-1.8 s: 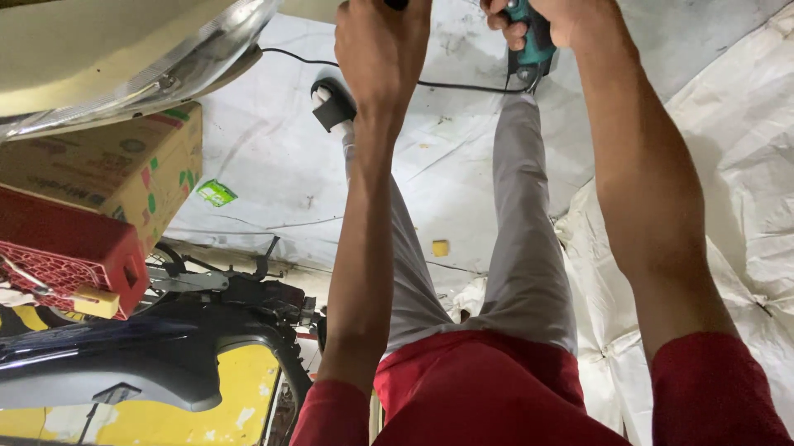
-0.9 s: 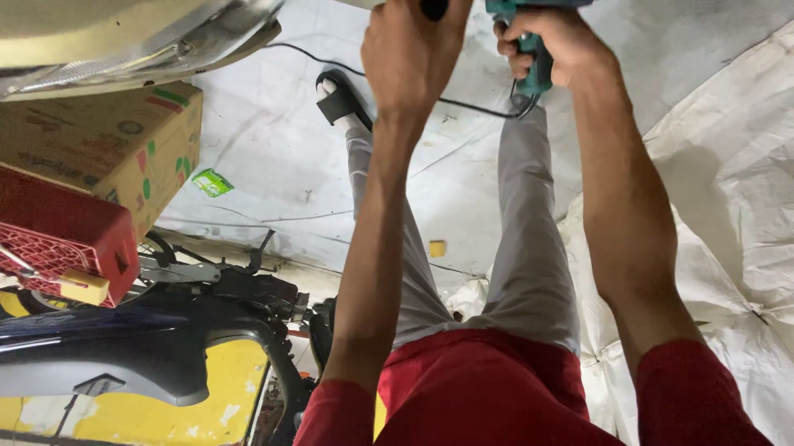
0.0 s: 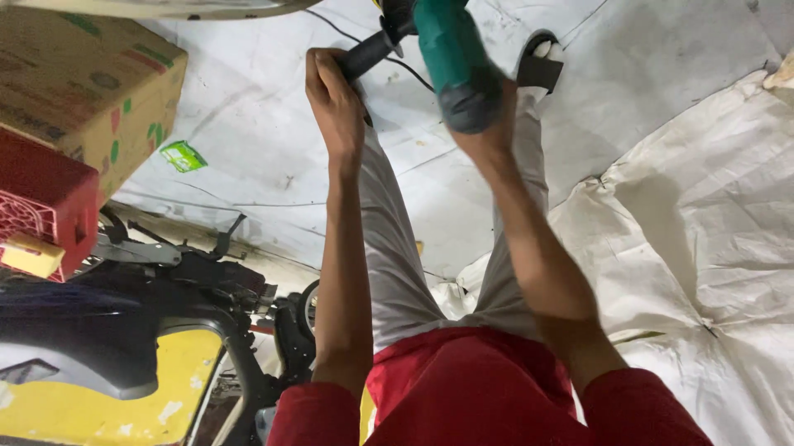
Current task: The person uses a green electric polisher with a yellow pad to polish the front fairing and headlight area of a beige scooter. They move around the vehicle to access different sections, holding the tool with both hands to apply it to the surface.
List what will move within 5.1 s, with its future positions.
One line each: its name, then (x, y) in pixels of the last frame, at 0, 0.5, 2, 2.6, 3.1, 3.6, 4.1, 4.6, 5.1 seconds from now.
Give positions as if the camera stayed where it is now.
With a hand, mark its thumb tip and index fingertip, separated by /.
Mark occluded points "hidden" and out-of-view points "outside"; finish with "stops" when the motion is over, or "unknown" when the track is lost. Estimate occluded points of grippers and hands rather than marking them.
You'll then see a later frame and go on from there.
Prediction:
green electric polisher with yellow pad: (444, 43) (393, 71) (404, 73) (396, 64) (398, 68) (400, 74) (406, 75) (406, 69) (414, 69)
left hand: (319, 55)/(349, 64) (308, 41)/(338, 48) (340, 53)/(375, 56) (342, 24)/(355, 37) (348, 42)/(358, 63) (355, 66)/(363, 83) (358, 65)/(364, 82) (354, 63)/(360, 80) (360, 64)/(372, 81)
right hand: (442, 95)/(458, 76) (405, 108)/(427, 82) (417, 103)/(431, 74) (412, 97)/(427, 71) (424, 100)/(432, 75) (430, 105)/(438, 77) (429, 103)/(444, 81) (425, 96)/(441, 74) (427, 95)/(446, 77)

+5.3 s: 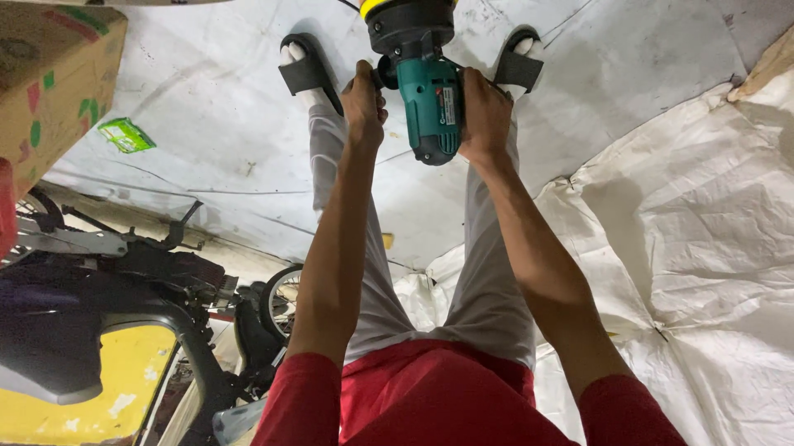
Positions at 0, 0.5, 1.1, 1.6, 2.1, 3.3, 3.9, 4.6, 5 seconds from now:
green electric polisher with yellow pad: (423, 74) (445, 77) (508, 55) (541, 44) (515, 82) (349, 88) (343, 81) (408, 77) (426, 85)
left hand: (365, 63)/(377, 79) (389, 73)/(397, 90) (449, 65)/(459, 82) (478, 58)/(488, 76) (460, 106)/(473, 114) (317, 111)/(314, 107) (301, 101)/(302, 95) (360, 99)/(358, 97) (377, 105)/(375, 101)
right hand: (437, 102)/(459, 87) (474, 96)/(486, 78) (551, 63)/(556, 38) (584, 58)/(601, 36) (558, 103)/(567, 68) (358, 130)/(375, 122) (345, 123)/(361, 109) (405, 121)/(410, 97) (427, 125)/(435, 91)

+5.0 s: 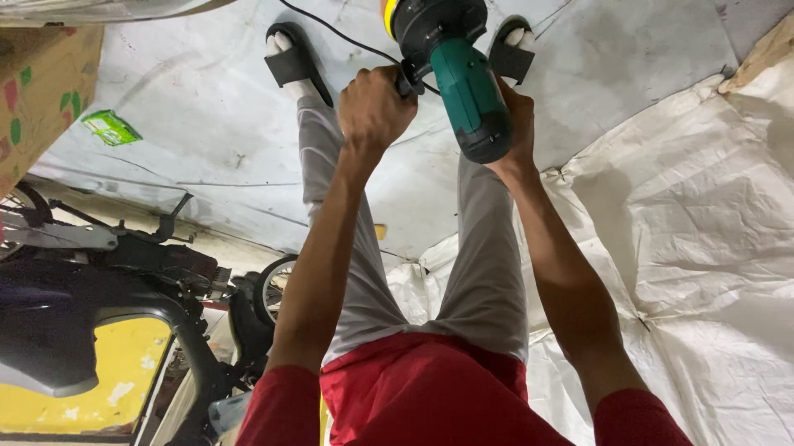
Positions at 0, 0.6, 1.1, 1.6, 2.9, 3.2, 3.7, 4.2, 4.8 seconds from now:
green electric polisher with yellow pad: (459, 64) (464, 60) (448, 41) (433, 39) (491, 42) (515, 31) (565, 12) (555, 15) (529, 32)
left hand: (408, 85)/(405, 82) (410, 80)/(404, 81) (395, 68)/(384, 70) (372, 61)/(368, 69) (427, 72)/(411, 77) (436, 56)/(417, 63) (433, 4)/(430, 17) (435, 16)/(427, 21) (434, 43)/(436, 28)
right hand: (460, 104)/(468, 70) (465, 108)/(473, 100) (449, 95)/(459, 79) (426, 103)/(452, 66) (489, 106)/(513, 78) (494, 87)/(502, 64) (516, 24)/(517, 29) (512, 41)/(515, 45) (504, 66)/(507, 75)

